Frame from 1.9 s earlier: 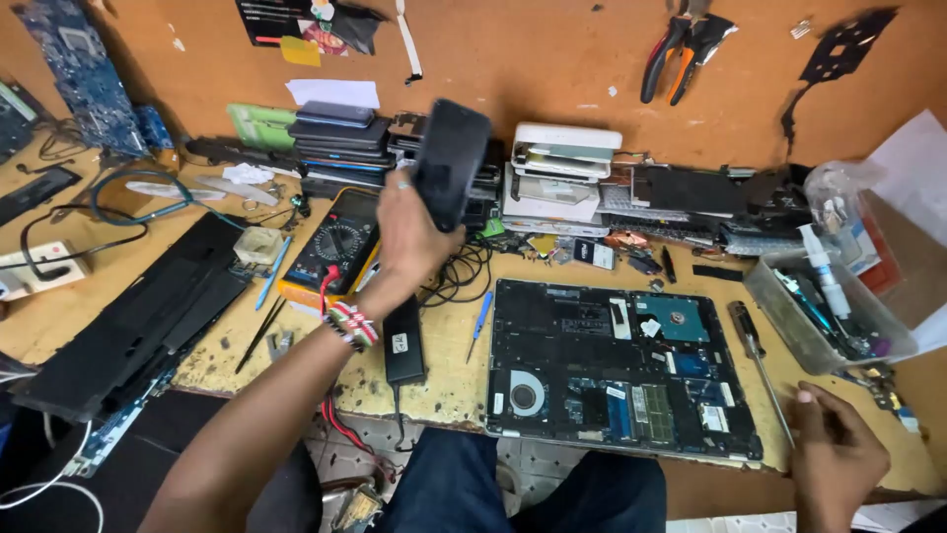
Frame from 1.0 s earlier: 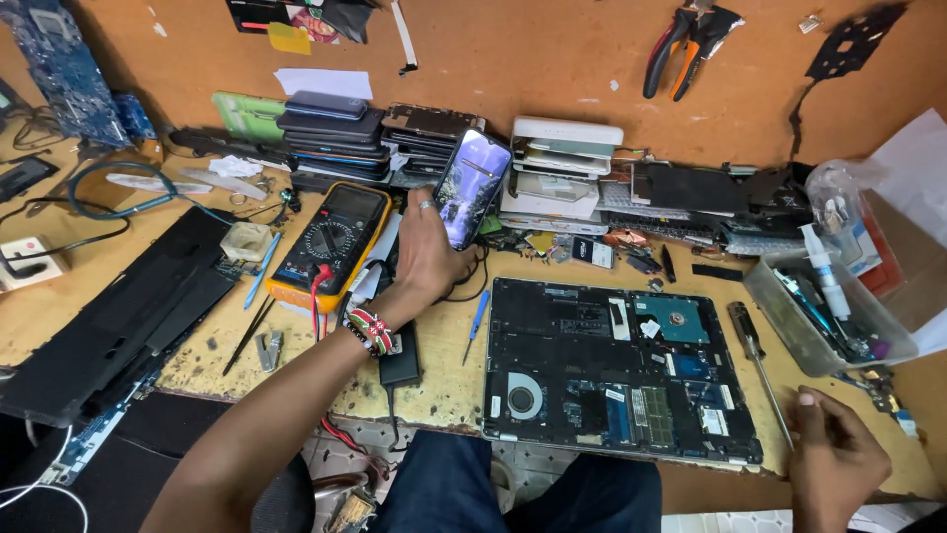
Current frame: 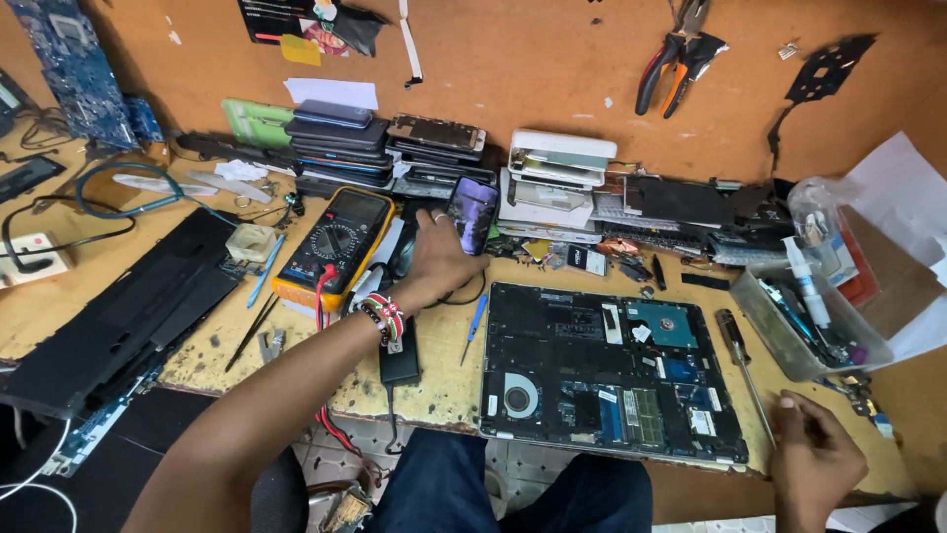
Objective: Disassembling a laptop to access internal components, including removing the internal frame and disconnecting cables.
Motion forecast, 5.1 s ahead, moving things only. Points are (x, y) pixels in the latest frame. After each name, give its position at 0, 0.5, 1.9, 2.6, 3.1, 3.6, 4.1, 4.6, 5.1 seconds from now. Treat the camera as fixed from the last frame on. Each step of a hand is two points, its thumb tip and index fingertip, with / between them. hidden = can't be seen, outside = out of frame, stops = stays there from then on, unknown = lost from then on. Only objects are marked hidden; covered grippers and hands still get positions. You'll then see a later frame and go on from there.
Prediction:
left hand: (492, 263)/(447, 224) (486, 276)/(439, 209) (546, 449)/(554, 369) (547, 444)/(553, 380) (548, 444)/(553, 378) (552, 444)/(556, 378) (552, 447)/(555, 381) (551, 446)/(557, 376) (549, 444)/(552, 374)

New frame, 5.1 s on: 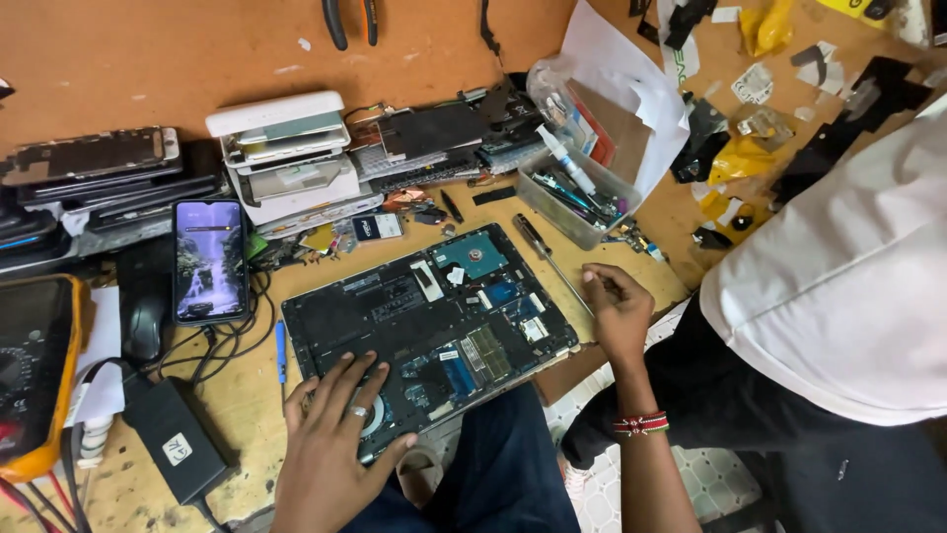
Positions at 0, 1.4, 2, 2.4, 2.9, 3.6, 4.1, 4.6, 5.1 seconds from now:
right hand: (586, 273)/(583, 269) (569, 288)/(562, 281) (528, 331)/(517, 322) (546, 323)/(545, 325) (537, 336)/(529, 326) (544, 335)/(542, 340) (559, 338)/(550, 340) (549, 345)/(559, 351) (537, 306)/(529, 299)

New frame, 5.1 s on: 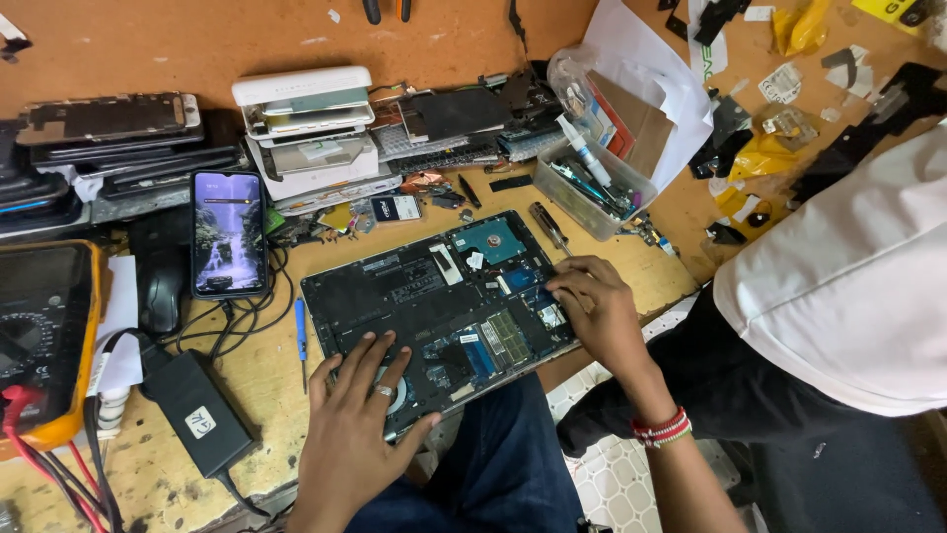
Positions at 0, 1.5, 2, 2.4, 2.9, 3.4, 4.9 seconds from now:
right hand: (553, 292)/(546, 285) (541, 300)/(536, 299) (569, 292)/(560, 288) (527, 311)/(530, 311) (524, 315)/(529, 313) (526, 311)/(529, 317) (570, 306)/(568, 314)

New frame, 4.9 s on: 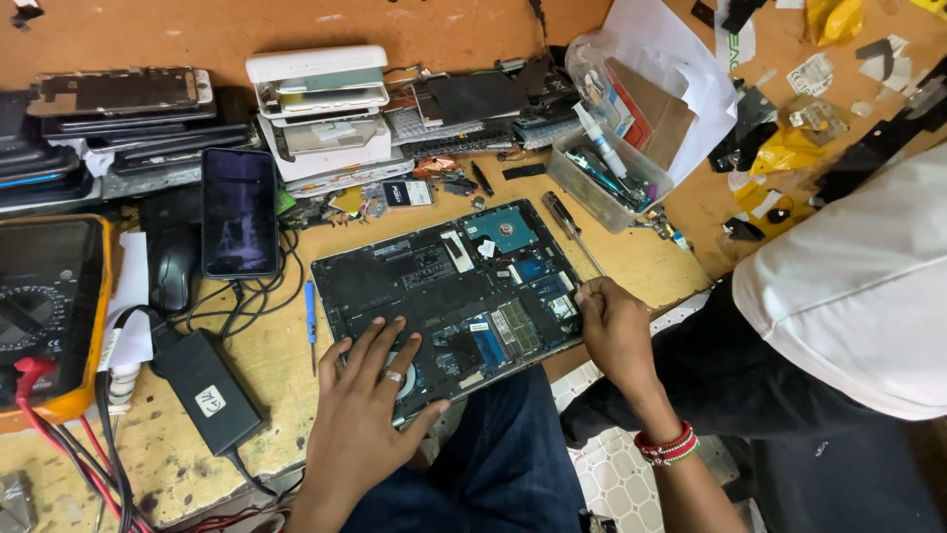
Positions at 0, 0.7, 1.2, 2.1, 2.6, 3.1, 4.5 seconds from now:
right hand: (583, 296)/(581, 304) (590, 304)/(588, 316) (593, 299)/(585, 303) (582, 311)/(585, 303) (565, 327)/(570, 330) (589, 312)/(589, 315) (590, 328)/(582, 325)

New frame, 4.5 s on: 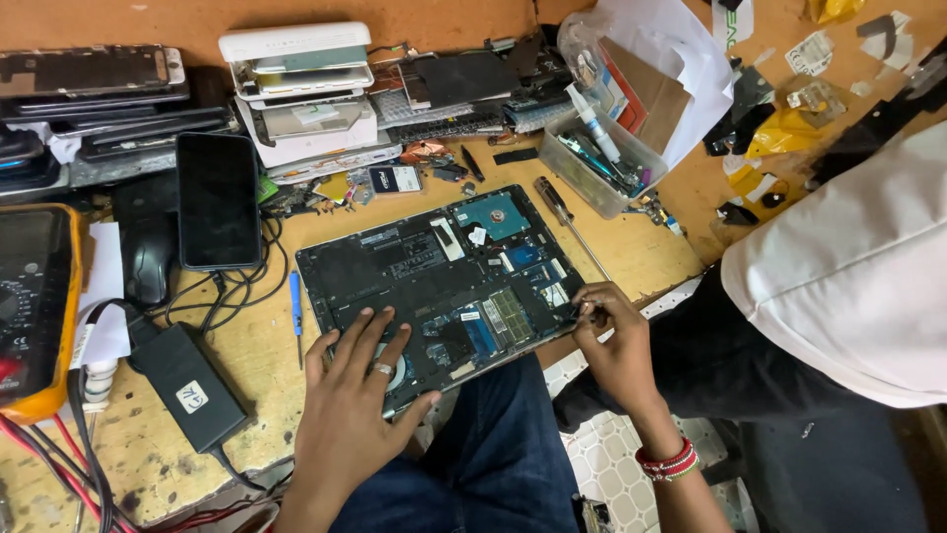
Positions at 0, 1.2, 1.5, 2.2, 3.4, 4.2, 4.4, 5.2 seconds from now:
right hand: (583, 315)/(575, 312) (546, 322)/(546, 301) (563, 316)/(568, 318) (565, 313)/(568, 306) (566, 311)/(568, 309) (569, 309)/(557, 304) (553, 314)/(557, 309) (578, 296)/(581, 314)

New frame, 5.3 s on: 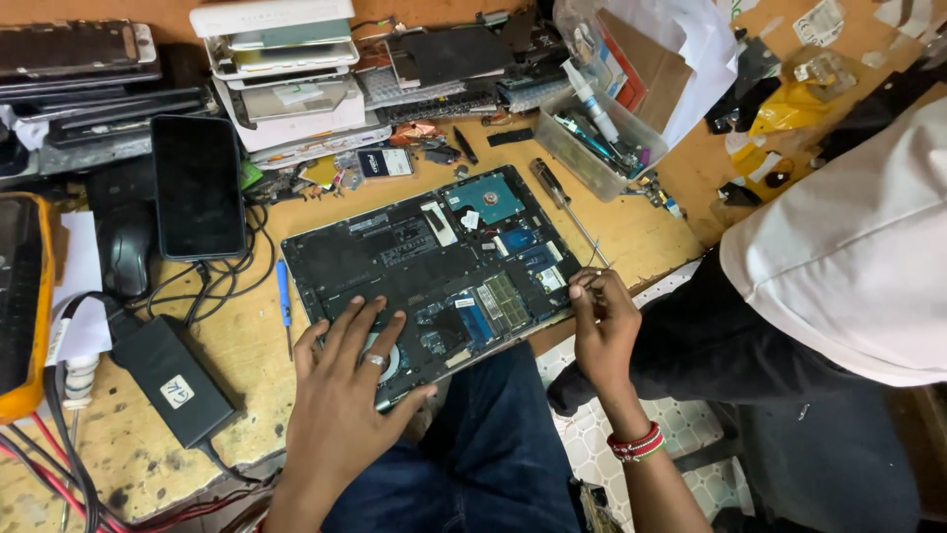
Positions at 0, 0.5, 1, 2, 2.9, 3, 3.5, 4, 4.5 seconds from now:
laptop with exposed internals: (432, 277) (432, 277) (432, 289) (428, 284) (438, 282) (439, 281) (446, 286) (442, 293) (440, 294)
left hand: (432, 386)/(401, 315) (428, 388)/(405, 320) (427, 398)/(402, 330) (428, 396)/(405, 333) (426, 386)/(404, 322) (426, 380)/(398, 314) (508, 233)/(487, 174) (508, 232)/(482, 219) (490, 218)/(476, 232)
right hand: (575, 283)/(579, 302) (582, 302)/(574, 320) (591, 296)/(587, 285) (574, 287)/(580, 278) (597, 297)/(585, 281) (595, 298)/(585, 280) stops

